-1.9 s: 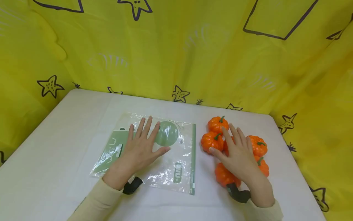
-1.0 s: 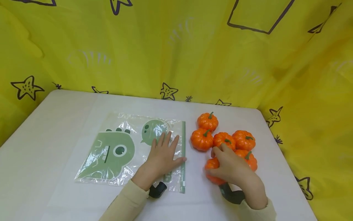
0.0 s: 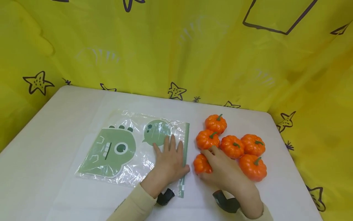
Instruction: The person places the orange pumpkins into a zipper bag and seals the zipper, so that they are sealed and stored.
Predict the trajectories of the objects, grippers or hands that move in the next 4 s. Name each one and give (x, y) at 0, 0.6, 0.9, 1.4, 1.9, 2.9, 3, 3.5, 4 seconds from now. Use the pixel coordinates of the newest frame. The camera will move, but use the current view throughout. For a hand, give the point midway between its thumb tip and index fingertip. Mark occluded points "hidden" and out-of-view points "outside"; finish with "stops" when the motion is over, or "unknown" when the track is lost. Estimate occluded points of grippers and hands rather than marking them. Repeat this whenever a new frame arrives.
clear zipper bag with green dinosaur print: (138, 150) (139, 148) (140, 146) (139, 146) (137, 145) (138, 142) (137, 140) (137, 140) (136, 144)
small orange pumpkin: (205, 165) (204, 157) (203, 156) (201, 155) (190, 150) (188, 145) (188, 143) (187, 141) (186, 138)
left hand: (187, 154) (182, 155) (183, 157) (182, 160) (176, 158) (171, 169) (170, 169) (172, 161) (174, 160)
right hand: (203, 164) (201, 155) (201, 151) (200, 154) (192, 150) (187, 146) (187, 145) (189, 143) (190, 140)

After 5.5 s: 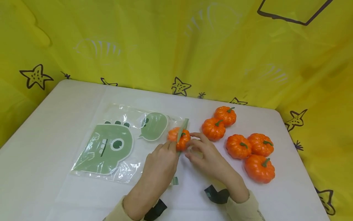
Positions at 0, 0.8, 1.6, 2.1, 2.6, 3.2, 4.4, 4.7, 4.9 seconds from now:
clear zipper bag with green dinosaur print: (133, 144) (131, 144) (136, 146) (137, 146) (138, 145) (139, 145) (141, 145) stops
small orange pumpkin: (179, 139) (175, 134) (173, 133) (174, 130) stops
small orange pumpkin: (213, 129) (213, 129) (213, 129) (213, 129) (212, 130) (210, 131) (203, 137) (201, 138) (199, 139)
left hand: (177, 151) (174, 161) (177, 161) (177, 161) (177, 163) (181, 167) (183, 167) (183, 164) (184, 164)
right hand: (188, 152) (186, 150) (186, 149) (202, 140) (217, 132) (211, 136) (209, 134) (206, 135) (203, 137)

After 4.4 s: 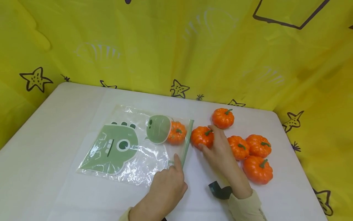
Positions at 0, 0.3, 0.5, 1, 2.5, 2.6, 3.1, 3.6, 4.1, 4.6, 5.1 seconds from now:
small orange pumpkin: (202, 138) (200, 139) (198, 140) (197, 139) (194, 137) (193, 137) (190, 135) (193, 134) (191, 137) (193, 134) (185, 134)
left hand: (181, 168) (182, 165) (183, 165) (183, 168) (185, 163) (185, 163) (186, 166) (191, 170) (191, 174) (183, 171) (183, 171)
right hand: (207, 135) (204, 136) (201, 138) (201, 137) (200, 138) (201, 137) (199, 140) (201, 139) (200, 140) (200, 138) (196, 142)

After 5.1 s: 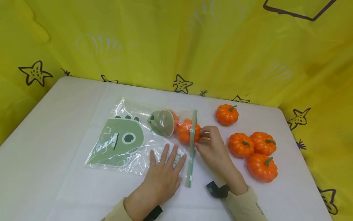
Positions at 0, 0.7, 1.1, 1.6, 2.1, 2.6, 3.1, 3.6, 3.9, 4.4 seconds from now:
small orange pumpkin: (240, 145) (240, 145) (240, 145) (240, 145) (240, 145) (240, 144) (235, 144) (226, 142) (225, 142) (221, 140)
right hand: (200, 139) (200, 139) (200, 139) (202, 141) (217, 135) (232, 140) (233, 141) (227, 141) stops

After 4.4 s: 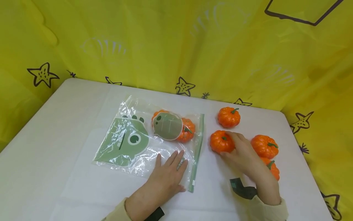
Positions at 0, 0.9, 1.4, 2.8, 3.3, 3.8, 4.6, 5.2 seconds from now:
clear zipper bag with green dinosaur print: (152, 141) (152, 141) (152, 141) (155, 140) (157, 145) (159, 148) (158, 148) (162, 155)
small orange pumpkin: (222, 142) (210, 138) (207, 134) (200, 136) (198, 136) (201, 136) (198, 135) (198, 138)
right hand: (226, 143) (215, 139) (215, 136) (213, 142) (211, 142) (213, 140) (212, 139) (215, 141)

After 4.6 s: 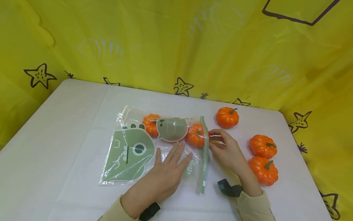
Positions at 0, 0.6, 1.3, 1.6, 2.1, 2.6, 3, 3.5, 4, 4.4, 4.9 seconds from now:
clear zipper bag with green dinosaur print: (157, 149) (161, 156) (153, 154) (155, 153) (154, 152) (153, 151) (150, 153) (152, 153) (152, 151) (151, 146) (149, 140)
small orange pumpkin: (197, 135) (197, 139) (193, 136) (193, 137) (191, 136) (191, 135) (189, 134) (188, 134) (187, 131) stops
left hand: (189, 165) (196, 172) (201, 179) (202, 179) unknown
right hand: (211, 139) (214, 141) (210, 143) (210, 143) (210, 142) (208, 145) (206, 146) (207, 147) (239, 134) (255, 136) (258, 141)

